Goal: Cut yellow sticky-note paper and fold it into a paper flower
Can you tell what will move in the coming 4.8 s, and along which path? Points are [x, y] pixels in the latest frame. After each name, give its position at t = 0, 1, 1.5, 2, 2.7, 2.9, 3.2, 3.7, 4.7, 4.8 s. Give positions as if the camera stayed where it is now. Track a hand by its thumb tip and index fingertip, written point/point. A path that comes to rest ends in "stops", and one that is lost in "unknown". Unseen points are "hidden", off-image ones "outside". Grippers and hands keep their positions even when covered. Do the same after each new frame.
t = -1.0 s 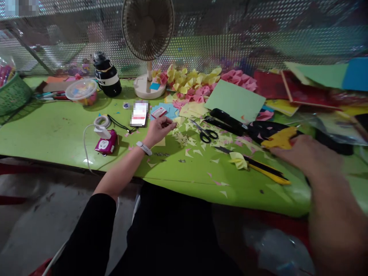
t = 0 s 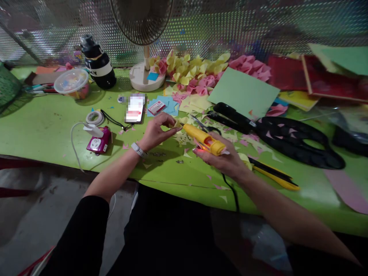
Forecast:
yellow hot glue gun: [205, 140] [201, 141] [201, 141] [201, 141] [200, 141] [199, 142] [199, 141] [199, 141] [221, 140] [266, 131]
yellow paper flower: [178, 124] [179, 126] [179, 126] [178, 127] [178, 127] [178, 127] [178, 126] [178, 126] [175, 118] [176, 117]
left hand: [181, 129]/[172, 128] [182, 132]/[174, 129] [182, 133]/[174, 130] [182, 134]/[174, 130] [182, 134]/[175, 130] [182, 133]/[175, 130] [181, 132]/[175, 129] [181, 133]/[175, 130] [177, 123]/[168, 121] [176, 122]/[167, 119]
right hand: [192, 151]/[201, 147] [191, 152]/[204, 150] [191, 152]/[205, 150] [190, 152]/[205, 151] [190, 153]/[206, 151] [190, 153]/[206, 151] [190, 153]/[206, 152] [191, 152]/[206, 151] [207, 155]/[220, 147] [247, 143]/[271, 136]

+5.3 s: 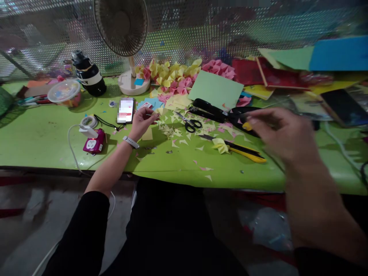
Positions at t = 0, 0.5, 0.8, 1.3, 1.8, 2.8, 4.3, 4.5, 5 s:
yellow paper flower: [159, 112] [159, 110] [157, 113] [160, 113] [172, 123] [172, 122] [171, 123] [171, 123] [174, 117]
left hand: [159, 115]/[152, 115] [158, 114]/[152, 114] [158, 115]/[155, 111] [158, 118]/[160, 115] [171, 129]/[171, 125] [169, 125]/[170, 123] [169, 129]/[172, 128] [169, 129]/[172, 128] [170, 130]/[175, 123]
right hand: [246, 131]/[246, 127] [202, 180]/[183, 188] [173, 132]/[167, 134] [171, 132]/[169, 135] [175, 125]/[175, 127] [175, 125]/[174, 122] [173, 128]/[169, 121] [173, 127]/[170, 124] [179, 121]/[177, 120]

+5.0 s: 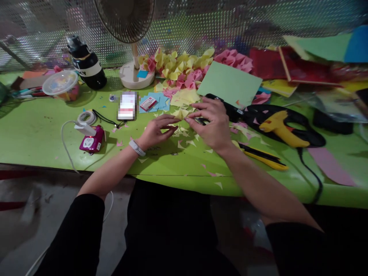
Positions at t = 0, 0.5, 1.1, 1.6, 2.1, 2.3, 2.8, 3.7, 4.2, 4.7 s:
yellow paper flower: [181, 115] [184, 116] [184, 117] [184, 118] [184, 119] [184, 118] [185, 115] [175, 118] [178, 66] hidden
left hand: [176, 130]/[181, 122] [178, 133]/[185, 124] [176, 133]/[185, 125] [175, 134]/[186, 127] [174, 134]/[185, 128] [173, 132]/[184, 126] [172, 131]/[181, 125] [170, 121]/[169, 123] [161, 113]/[163, 117] [184, 156]/[174, 156]
right hand: [186, 119]/[185, 119] [190, 116]/[191, 118] [190, 117]/[189, 120] [189, 119]/[189, 120] [189, 120]/[190, 120] [189, 120]/[191, 119] [188, 120]/[191, 114] [179, 123]/[183, 118] [179, 67]/[180, 70] [154, 135]/[156, 127]

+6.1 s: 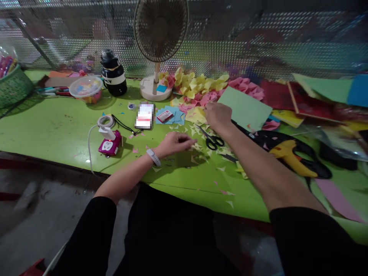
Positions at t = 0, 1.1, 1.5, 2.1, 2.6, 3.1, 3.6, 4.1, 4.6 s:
yellow sticky note: [198, 114] [178, 130] [180, 129] [190, 131] [193, 138] [196, 137] [196, 136] [195, 138] [194, 132]
left hand: [198, 143]/[192, 147] [176, 126]/[173, 126] [176, 123]/[175, 125] unknown
right hand: [205, 109]/[203, 110] [197, 117]/[199, 119] [202, 111]/[202, 113] [195, 138]/[193, 137] [201, 138]/[204, 137] [200, 140]/[207, 130] [200, 139]/[206, 134] [202, 138]/[207, 144] [206, 137]/[209, 141]

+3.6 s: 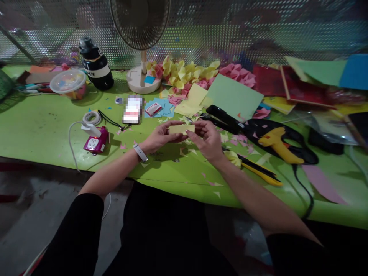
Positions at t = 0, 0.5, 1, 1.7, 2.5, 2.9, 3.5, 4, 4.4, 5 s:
yellow sticky note: [182, 130] [181, 131] [180, 125] [197, 115] [183, 128] [183, 133] [185, 132] [184, 138] [187, 136] [185, 139]
left hand: [183, 136]/[185, 124] [182, 136]/[182, 126] [179, 130]/[177, 120] [175, 124]/[174, 117] [180, 125]/[174, 130] [184, 134]/[176, 136] [183, 134]/[183, 134] [187, 135]/[185, 137] [188, 137]/[184, 139] [190, 141]/[181, 140]
right hand: [186, 133]/[192, 126] [187, 131]/[193, 137] [191, 130]/[195, 134] [199, 123]/[201, 130] [185, 138]/[186, 142] [187, 141]/[183, 140] [186, 135]/[190, 137] [184, 137]/[189, 138] [190, 131]/[193, 135] [186, 136]/[194, 142]

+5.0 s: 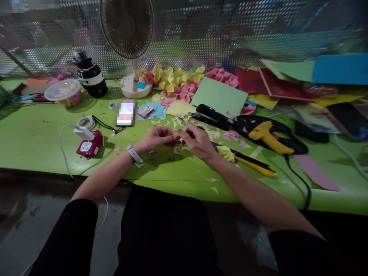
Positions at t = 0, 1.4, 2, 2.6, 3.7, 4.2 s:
black-handled scissors: [186, 124] [188, 127] [180, 133] stops
yellow sticky note: [177, 136] [165, 121] stops
left hand: [181, 138]/[174, 139] [167, 121]/[162, 123] [166, 119]/[163, 123] [170, 123]/[162, 127] [167, 121]/[161, 126] [167, 120]/[164, 124]
right hand: [176, 132]/[186, 139] [185, 135]/[192, 131] [177, 140]/[184, 141] [180, 140]/[187, 141] stops

